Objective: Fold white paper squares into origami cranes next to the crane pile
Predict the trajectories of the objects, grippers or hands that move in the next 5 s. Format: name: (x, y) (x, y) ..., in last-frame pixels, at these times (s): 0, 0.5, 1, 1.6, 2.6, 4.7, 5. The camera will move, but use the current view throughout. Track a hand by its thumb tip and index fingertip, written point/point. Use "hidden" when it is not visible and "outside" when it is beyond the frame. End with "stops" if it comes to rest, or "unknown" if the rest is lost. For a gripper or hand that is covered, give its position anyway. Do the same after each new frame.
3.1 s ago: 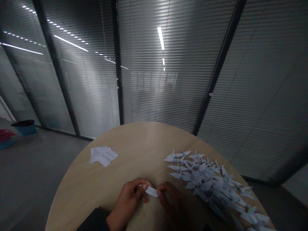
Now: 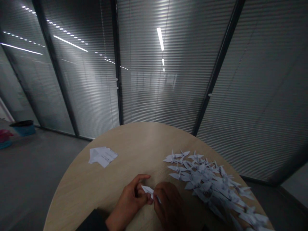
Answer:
partly folded white paper crane: (149, 191) (149, 191) (150, 189) (151, 189) (156, 189) (156, 191) (156, 193)
left hand: (151, 196)/(150, 178) (147, 194)/(149, 176) (151, 195)/(151, 180) (150, 194)/(152, 185) (151, 194)/(154, 192) stops

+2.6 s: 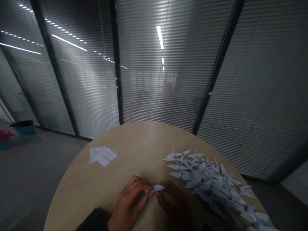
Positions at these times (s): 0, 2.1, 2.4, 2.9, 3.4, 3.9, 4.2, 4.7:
partly folded white paper crane: (157, 189) (157, 190) (157, 192) (151, 192) (150, 190) (153, 186) (153, 188) (153, 191)
left hand: (152, 194)/(155, 192) (150, 192)/(154, 193) (150, 192)/(154, 192) (153, 195)/(152, 178) (150, 189)/(147, 174) (153, 192)/(145, 169) (150, 190)/(144, 169) (151, 190)/(149, 179)
right hand: (159, 191)/(156, 193) (159, 199)/(153, 195) (154, 192)/(153, 196) unknown

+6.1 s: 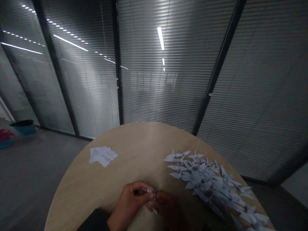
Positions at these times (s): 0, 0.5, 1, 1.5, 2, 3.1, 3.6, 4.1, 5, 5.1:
partly folded white paper crane: (152, 194) (151, 198) (152, 197) (151, 199) (150, 198) (150, 197) (149, 193) (149, 192) (147, 188) (147, 188)
left hand: (156, 195)/(154, 194) (153, 186)/(154, 197) (155, 197)/(151, 195) (151, 189)/(151, 194) (152, 187)/(151, 199) (150, 187)/(151, 197) (146, 180)/(148, 189) (151, 191)/(148, 185) (150, 180)/(149, 186) (150, 180)/(148, 187)
right hand: (149, 201)/(151, 211) (150, 203)/(153, 212) (148, 200)/(151, 211) (148, 202)/(149, 211) (149, 203)/(150, 213) (149, 205)/(149, 214) (150, 199)/(150, 209) (148, 205)/(148, 206) (153, 208)/(152, 193) (155, 207)/(153, 192)

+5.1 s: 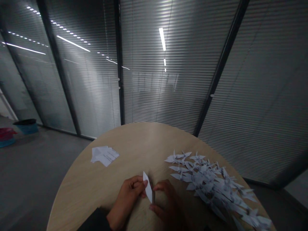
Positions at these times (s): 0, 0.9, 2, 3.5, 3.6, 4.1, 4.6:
partly folded white paper crane: (148, 189) (149, 189) (150, 197) (155, 201) (155, 201) stops
left hand: (151, 180)/(149, 188) (152, 183)/(149, 195) (154, 192)/(153, 198) (157, 195)/(155, 198) (158, 195)/(156, 198) (156, 186)/(158, 202) (158, 190)/(156, 205)
right hand: (156, 207)/(154, 192) (153, 201)/(151, 206) unknown

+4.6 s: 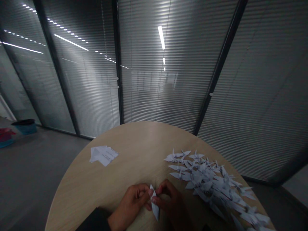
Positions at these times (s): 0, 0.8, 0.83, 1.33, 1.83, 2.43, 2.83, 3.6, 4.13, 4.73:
partly folded white paper crane: (155, 202) (153, 194) (153, 194) (156, 194) (158, 210) (155, 203) (154, 202) (156, 200) (156, 197) (156, 195)
left hand: (156, 189)/(155, 204) (153, 185)/(152, 199) (153, 185)/(152, 199) (148, 189)/(154, 174) (151, 201)/(164, 190) (153, 202)/(163, 189) (154, 203)/(164, 189) (154, 205)/(166, 190) (147, 210)/(162, 191) (157, 210)/(165, 189)
right hand: (155, 198)/(158, 194) (153, 194)/(154, 204) (153, 195)/(154, 205) (156, 194)/(155, 208) (155, 189)/(154, 182) (153, 202)/(148, 215) (153, 204)/(148, 212) (155, 200)/(152, 211) (154, 198)/(152, 204) (154, 198)/(154, 202)

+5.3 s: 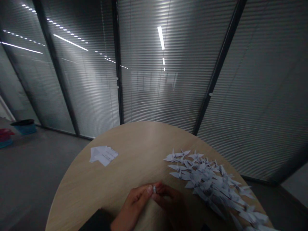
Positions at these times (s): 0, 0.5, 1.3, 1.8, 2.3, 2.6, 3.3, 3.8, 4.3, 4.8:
left hand: (155, 186)/(165, 190) (153, 183)/(160, 197) (151, 180)/(158, 183) (153, 184)/(160, 183) (152, 189)/(161, 186) (153, 187)/(161, 186) (155, 186)/(163, 190) (154, 186)/(161, 195) (154, 188)/(158, 188) (155, 187)/(157, 189)
right hand: (151, 193)/(153, 195) (145, 197)/(146, 206) (149, 198)/(146, 208) (157, 194)/(154, 208) (156, 197)/(155, 213) stops

